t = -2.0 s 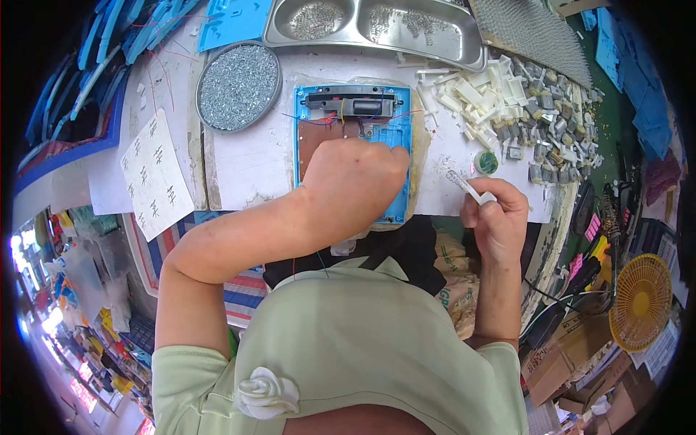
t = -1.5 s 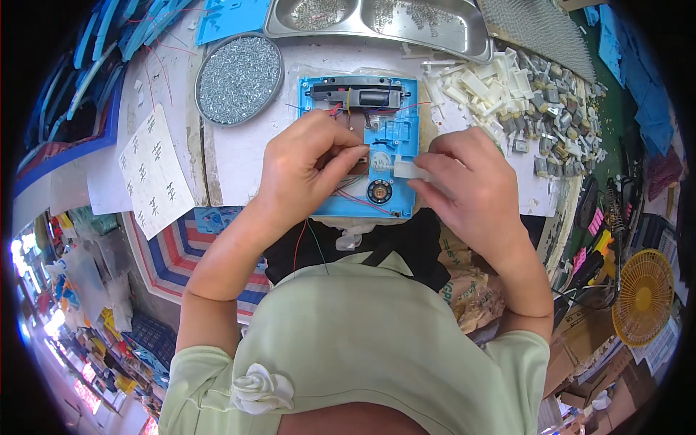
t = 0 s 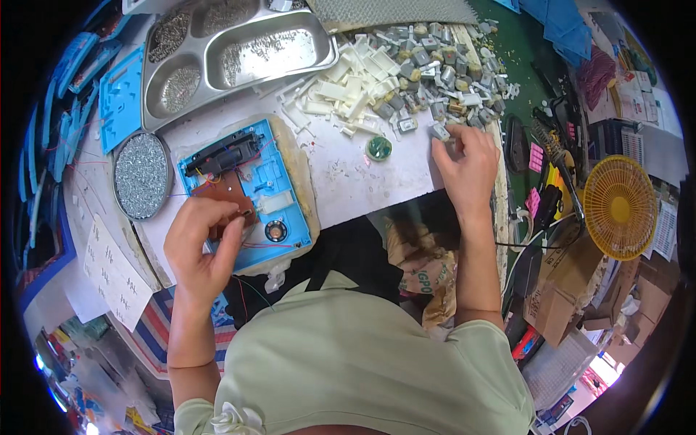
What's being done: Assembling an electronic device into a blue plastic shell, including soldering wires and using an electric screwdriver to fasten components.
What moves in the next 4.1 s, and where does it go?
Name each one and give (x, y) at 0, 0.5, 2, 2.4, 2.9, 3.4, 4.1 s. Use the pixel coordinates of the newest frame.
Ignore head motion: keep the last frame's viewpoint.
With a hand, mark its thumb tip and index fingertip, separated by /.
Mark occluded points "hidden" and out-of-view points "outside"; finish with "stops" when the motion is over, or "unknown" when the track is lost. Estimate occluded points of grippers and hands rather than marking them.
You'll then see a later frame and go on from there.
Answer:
small silver motor: (440, 132) (373, 191) (391, 143) (386, 142) (301, 221) (297, 242) (322, 214)
left hand: (239, 218)/(231, 210) (347, 205)/(342, 193) (272, 244)/(273, 234) (282, 255)/(282, 246) (299, 242)/(284, 216) (292, 245)/(280, 236) (264, 205)/(257, 193)
right hand: (437, 143)/(448, 130) (364, 216)/(365, 176) (398, 157)/(385, 131) (401, 147)/(381, 121) (321, 240)/(297, 197) (315, 244)/(300, 226) (328, 220)/(324, 202)

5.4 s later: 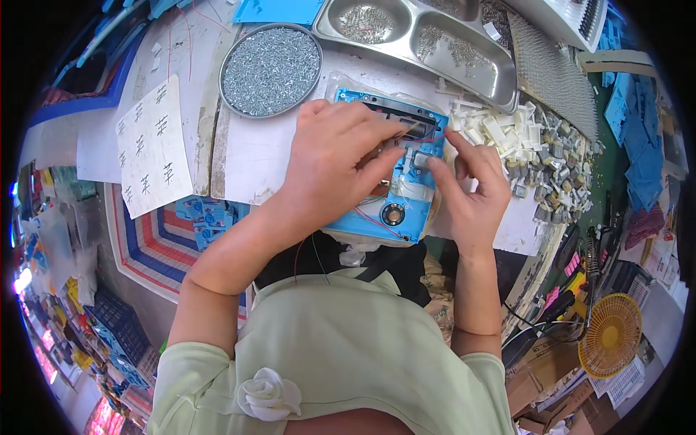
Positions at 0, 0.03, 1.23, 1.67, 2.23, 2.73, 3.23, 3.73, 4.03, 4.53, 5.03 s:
black soldering iron: (593, 277) (593, 277) (593, 277) (582, 311) (486, 220) (478, 215) (475, 215) (477, 216) (482, 216) stops
left hand: (389, 154)/(396, 133) (389, 153)/(396, 136) (406, 166)/(421, 160) (402, 155)/(419, 149) (400, 158)/(419, 151) (399, 158)/(419, 149) (401, 159)/(420, 152) (401, 159)/(419, 152) (401, 159)/(419, 152) (400, 159)/(419, 153) (389, 165)/(416, 152)
right hand: (428, 166)/(442, 140) (426, 163)/(441, 137) (586, 301)/(583, 291) (575, 332)/(577, 321) (473, 240)/(488, 218) (467, 231)/(481, 213) (461, 232)/(478, 215) (463, 231)/(480, 217) (468, 232)/(485, 217) (468, 232)/(485, 218) (473, 231)/(490, 217)

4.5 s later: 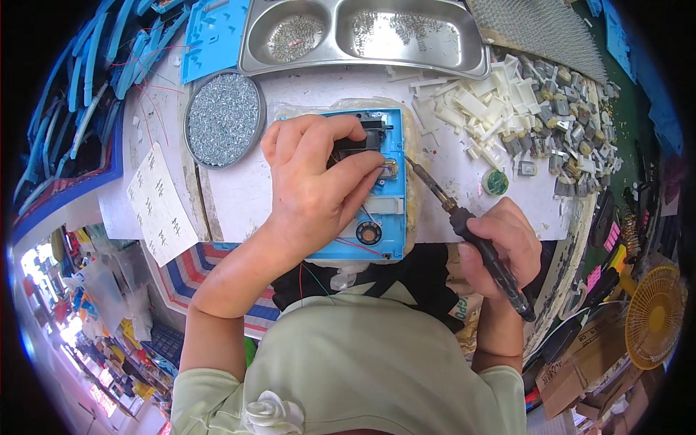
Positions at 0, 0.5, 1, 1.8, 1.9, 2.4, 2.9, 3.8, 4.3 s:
black soldering iron: (462, 222) (468, 219) (472, 222) (455, 237) (454, 237) (447, 238) (449, 239) (467, 234) (476, 233)
left hand: (365, 171)/(377, 160) (351, 181)/(368, 163) (369, 186)/(374, 177) (374, 181)/(377, 179) (374, 181)/(377, 178) (374, 180)/(377, 177) (373, 179)/(378, 178) (331, 196)/(349, 178) (341, 209)/(355, 196)
right hand: (459, 237)/(472, 219) (462, 236)/(479, 216) (465, 239)/(483, 219) (450, 251)/(465, 232) (450, 251)/(464, 232) (443, 251)/(447, 241) (445, 251)/(452, 242) (459, 247)/(471, 234) (470, 245)/(485, 233)

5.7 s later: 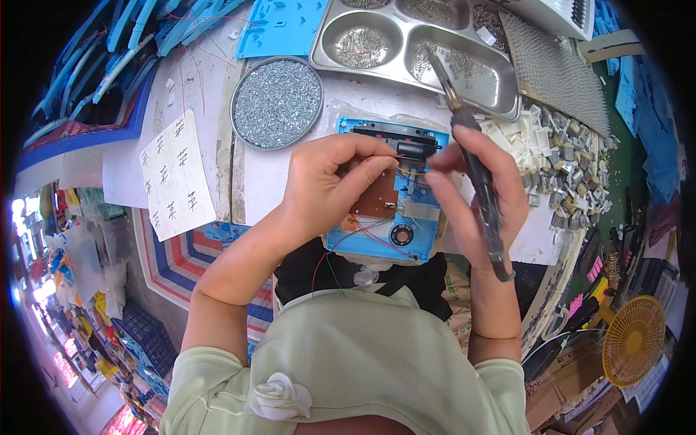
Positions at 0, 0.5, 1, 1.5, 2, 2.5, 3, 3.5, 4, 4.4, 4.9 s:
black soldering iron: (467, 128) (446, 112) (481, 210) (448, 224) (445, 221) (453, 221) (446, 212) (446, 212) (455, 221) (472, 228) (475, 228)
right hand: (430, 177)/(451, 132) (407, 159)/(428, 110) (469, 227)/(488, 205) (439, 237)/(451, 222) (439, 233)/(438, 223) (449, 232)/(452, 220) (444, 224)/(446, 210) (443, 225)/(447, 209) (448, 234)/(459, 214) (464, 242)/(481, 226) (468, 243)/(485, 225)

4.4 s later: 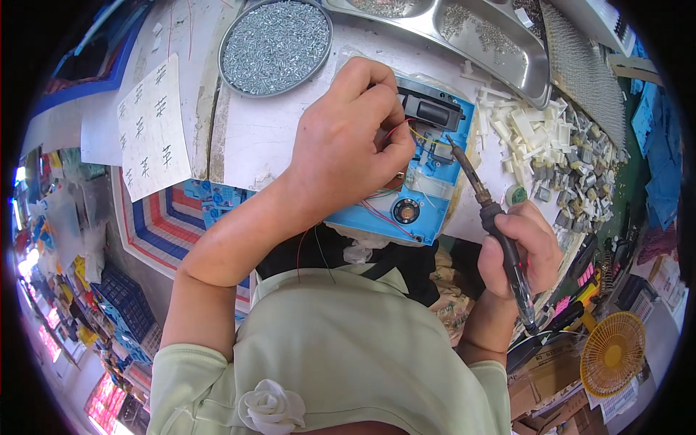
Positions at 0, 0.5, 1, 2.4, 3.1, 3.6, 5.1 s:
black soldering iron: (493, 217) (496, 218) (503, 222) (496, 191) (467, 249) (468, 244) (474, 256)
left hand: (395, 128)/(394, 123) (397, 127)/(392, 121) (395, 130)/(396, 122) (413, 178)/(422, 169) (391, 196)/(403, 190) (393, 194)/(399, 190) (395, 197)/(406, 194)
right hand: (480, 231)/(504, 216) (485, 232)/(507, 216) (492, 237)/(516, 221) (462, 206)/(501, 180) (469, 260)/(475, 246) (469, 257)/(475, 236) (477, 268)/(489, 249)

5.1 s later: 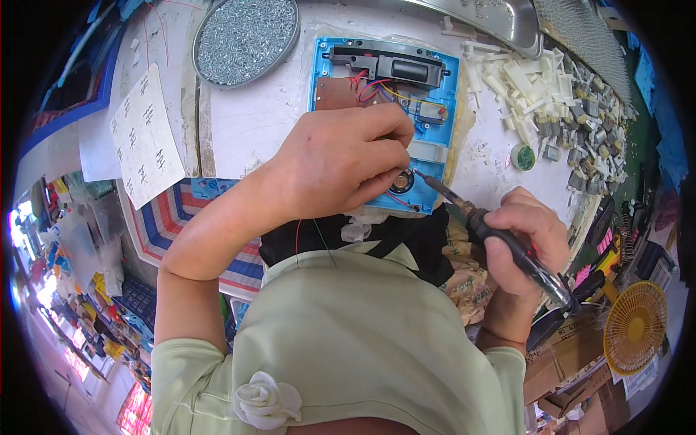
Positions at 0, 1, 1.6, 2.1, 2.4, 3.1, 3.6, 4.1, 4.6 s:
black soldering iron: (480, 223) (473, 219) (485, 223) (495, 227) (501, 227) (524, 231) (552, 250) (593, 315) (597, 317)
left hand: (387, 167)/(397, 162) (393, 170)/(401, 164) (389, 168)/(402, 161) (379, 163)/(395, 155) (380, 163)/(393, 156) (371, 195)/(400, 186) (388, 188)/(404, 165) (351, 173)/(380, 166) (350, 172)/(387, 151)
right hand: (484, 236)/(495, 214) (476, 231)/(482, 207) (488, 237)/(495, 210) (499, 241)/(505, 214) (505, 242)/(513, 216) (527, 247)/(536, 220) (558, 270)/(566, 246) (595, 333)/(601, 315) (599, 331)/(606, 320)

